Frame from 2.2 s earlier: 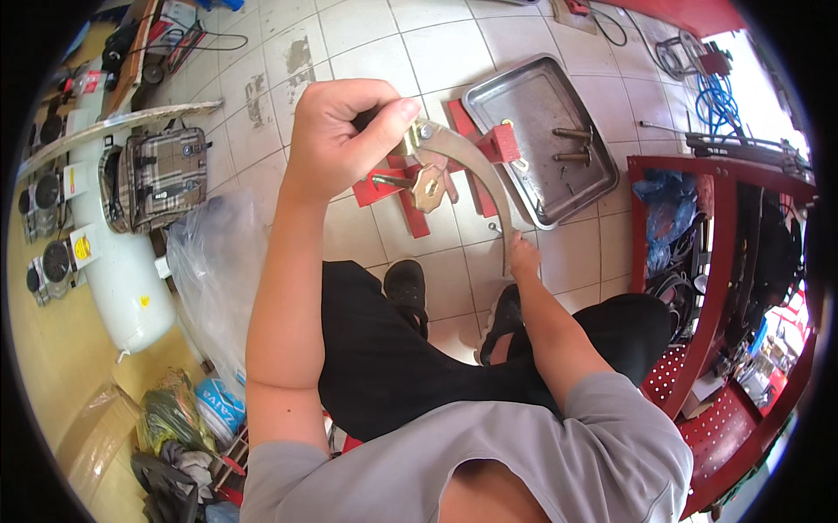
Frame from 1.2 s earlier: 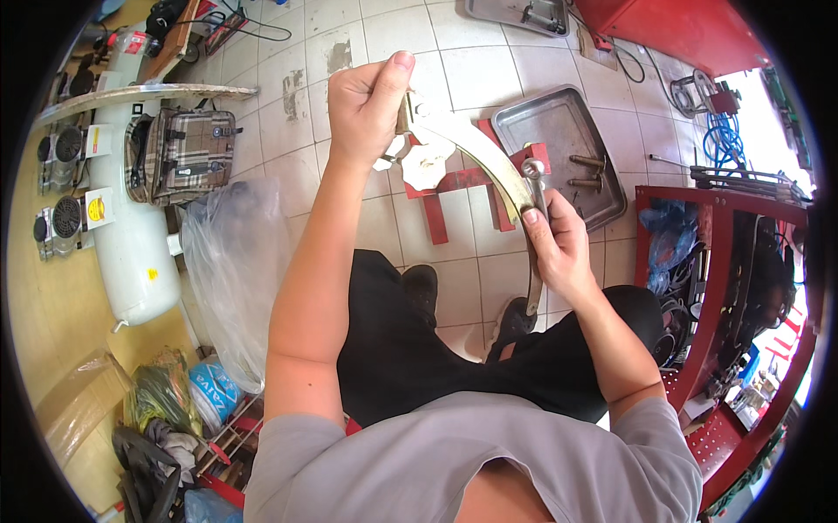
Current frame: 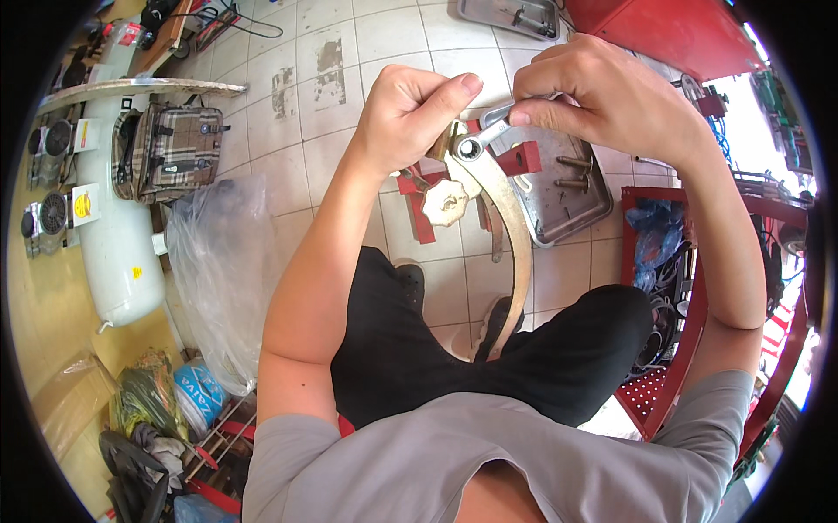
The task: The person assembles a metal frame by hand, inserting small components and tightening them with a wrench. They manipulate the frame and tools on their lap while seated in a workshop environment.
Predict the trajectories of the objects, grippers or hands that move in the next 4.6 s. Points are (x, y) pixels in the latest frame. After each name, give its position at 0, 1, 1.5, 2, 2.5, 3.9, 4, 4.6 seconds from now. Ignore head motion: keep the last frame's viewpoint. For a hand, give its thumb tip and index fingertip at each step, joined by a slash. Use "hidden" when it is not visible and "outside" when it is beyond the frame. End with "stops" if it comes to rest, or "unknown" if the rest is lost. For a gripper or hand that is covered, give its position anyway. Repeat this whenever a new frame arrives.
brass-colored metal frame with curved arms: (469, 177) (469, 179) (458, 160) (473, 168) (480, 182) (480, 169) (481, 176) (490, 202)
silver combination wrench: (505, 124) (509, 134) (497, 122) (503, 131) (517, 114) (536, 135) (534, 127) (494, 28)
left hand: (480, 80)/(437, 134) (493, 87)/(459, 139) (458, 65)/(435, 122) (478, 84)/(439, 133) (486, 129)/(472, 149) (480, 118)/(465, 133) (485, 128)/(468, 143) (498, 152)/(484, 160)
right hand: (515, 121)/(537, 102) (528, 123)/(534, 99) (505, 135)/(526, 120) (518, 135)/(539, 118) (523, 111)/(540, 77) (548, 138)/(552, 132) (551, 123)/(554, 112) (514, 139)/(519, 114)

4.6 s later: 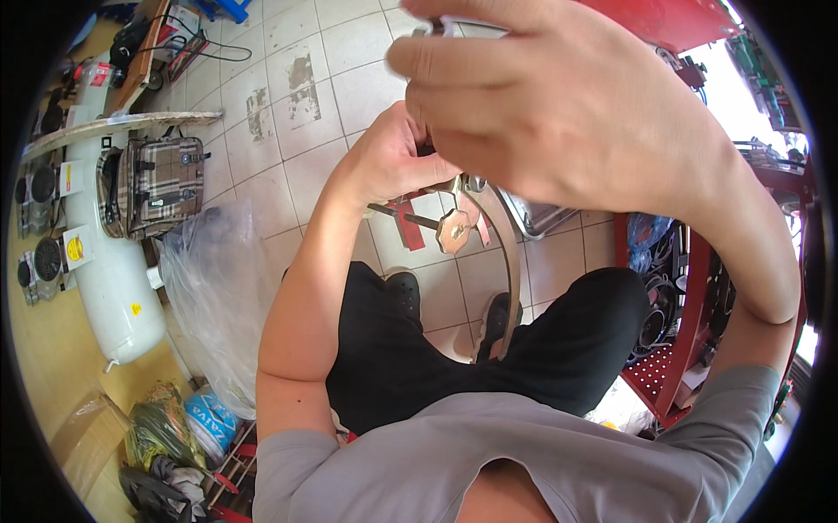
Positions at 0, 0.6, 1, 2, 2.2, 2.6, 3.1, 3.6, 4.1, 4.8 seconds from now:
brass-colored metal frame with curved arms: (465, 209) (454, 162) (451, 149) (464, 172) (455, 162) (459, 59) (473, 47) (489, 69) (489, 58) (469, 65)
silver combination wrench: (441, 33) (497, 156) (479, 146) (494, 138) (488, 139) (498, 47) (495, 61) (502, 130) (488, 83) (471, 81)
left hand: (467, 157)/(455, 167) (448, 114)/(442, 129) (440, 97)/(435, 118) (454, 114)/(454, 133) (424, 89)/(437, 101) (461, 169)/(418, 53) (427, 84)/(439, 49) (428, 57)/(428, 36) (433, 65)/(441, 41) (427, 82)/(437, 58)
right hand: (476, 147)/(479, 119) (509, 165)/(519, 158) (497, 149)/(500, 165) (475, 149)/(467, 168) (469, 148)/(458, 163) (453, 69)/(460, 93) (473, 82)/(453, 89) (507, 142)/(495, 137) (490, 106)/(486, 114) (479, 96)/(472, 106)

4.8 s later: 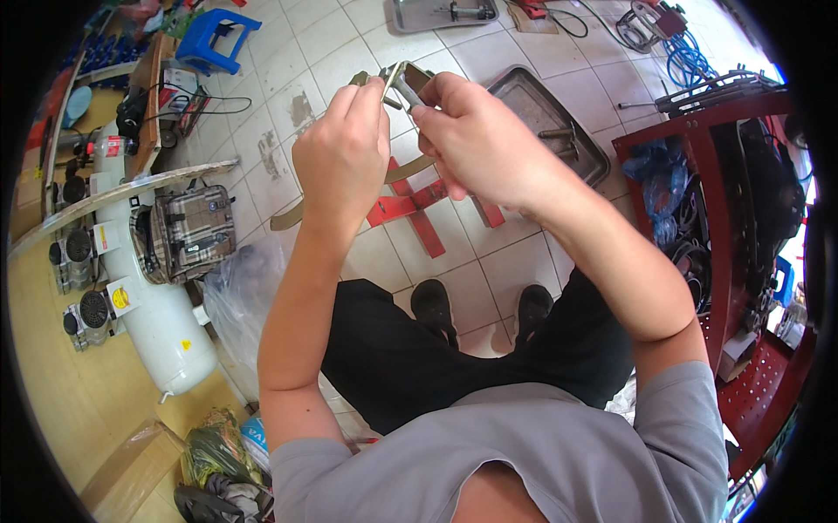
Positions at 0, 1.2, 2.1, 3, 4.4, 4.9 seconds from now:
brass-colored metal frame with curved arms: (412, 81) (448, 95) (443, 78) (462, 114) (412, 5) outside
silver combination wrench: (411, 98) (452, 81) (445, 75) (465, 85) (523, 39) (585, 15)
left hand: (379, 108)/(380, 84) (408, 97)/(417, 60) (413, 98)/(420, 59) (406, 111)/(419, 74) (329, 44)/(296, 20) (277, 52)/(302, 13)
right hand: (418, 111)/(422, 119) (491, 133)/(498, 125) (478, 131)/(480, 125) (486, 95)/(485, 92) (473, 41)/(478, 18) (539, 8)/(529, 19)

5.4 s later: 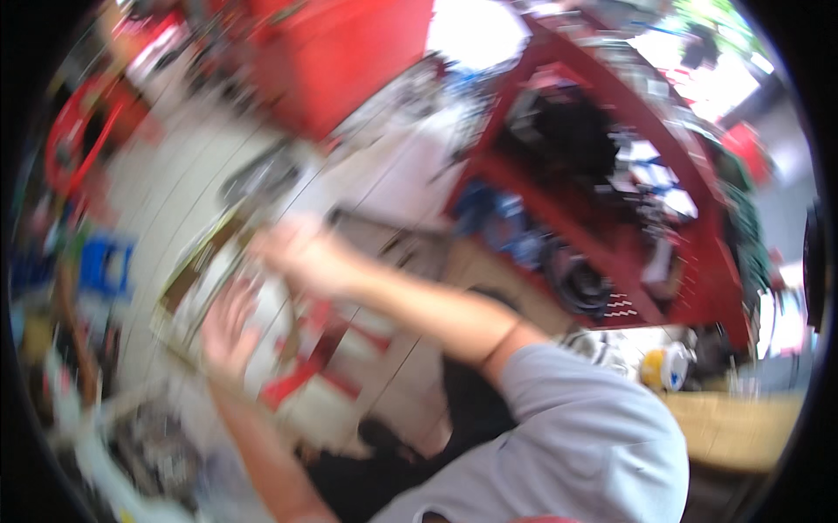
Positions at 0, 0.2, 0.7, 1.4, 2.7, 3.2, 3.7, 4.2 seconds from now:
brass-colored metal frame with curved arms: (203, 275) (208, 310) (232, 350) (275, 416) (319, 409) (315, 402) (306, 391) (303, 391)
silver combination wrench: (278, 238) (265, 255) (272, 291) (284, 365) (323, 362) (322, 359) (310, 351) (310, 361)
left hand: (248, 326)/(227, 278) (248, 310)/(240, 274) (266, 314)/(254, 284) (274, 412)/(260, 359) (333, 409)/(289, 379) (327, 399)/(293, 372) (314, 389)/(286, 370) (308, 384)/(275, 365)
right hand: (257, 251)/(252, 257) (251, 283)/(245, 295) (267, 315)/(255, 311) (288, 382)/(297, 363) (321, 375)/(301, 367) (316, 371)/(296, 361) (310, 367)/(297, 357) (310, 366)/(290, 359)

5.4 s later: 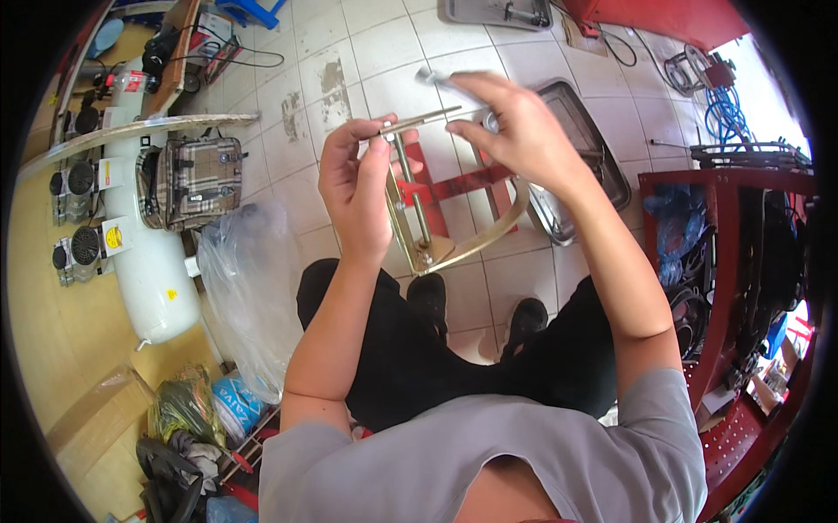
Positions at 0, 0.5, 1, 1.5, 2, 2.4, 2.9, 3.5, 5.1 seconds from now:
brass-colored metal frame with curved arms: (412, 203) (419, 205) (415, 213) (412, 214) (413, 210) (421, 212) (436, 213) (413, 215) (487, 163)
silver combination wrench: (465, 95) (496, 110) (479, 157) (442, 148) (450, 150) (467, 150) (462, 163) (499, 126) (490, 200)
left hand: (371, 145)/(372, 121) (392, 141)/(389, 121) (392, 138)/(392, 125) (381, 143)/(382, 129) (384, 148)/(380, 133) (396, 155)/(389, 138) (429, 159)/(422, 143) (383, 161)/(377, 139) (477, 177)/(464, 158)
right hand: (455, 123)/(448, 95) (498, 124)/(495, 106) (481, 169)/(492, 154) (459, 159)/(472, 156) (455, 161)/(478, 160) (475, 159)/(499, 157) (497, 187)/(510, 176) (482, 147)/(492, 129) (493, 184)/(500, 162)

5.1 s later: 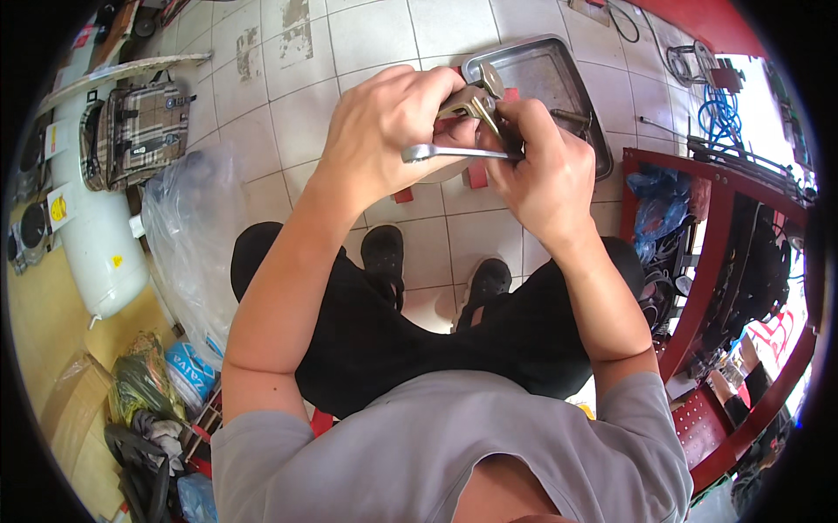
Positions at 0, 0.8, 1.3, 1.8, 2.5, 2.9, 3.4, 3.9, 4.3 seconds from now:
brass-colored metal frame with curved arms: (479, 107) (496, 142) (495, 141) (445, 163) (410, 177) (416, 180) (425, 176) (434, 185) (435, 188)
silver combination wrench: (478, 153) (535, 208) (544, 200) (493, 241) (461, 253) (489, 266) (472, 265) (475, 272) (469, 275)
left hand: (463, 123)/(450, 97) (465, 163)/(466, 128) (463, 156)/(467, 118) (421, 187)/(418, 139) (425, 228)/(383, 145) (430, 225)/(396, 149) (406, 188)/(415, 146) (418, 204)/(410, 157) (410, 204)/(414, 165)
right hand: (483, 134)/(498, 108) (525, 162)/(512, 145) (511, 154)/(510, 134) (456, 208)/(482, 166) (441, 218)/(435, 177) (448, 212)/(457, 173) (473, 205)/(473, 187) (468, 213)/(486, 193) (461, 230)/(483, 201)

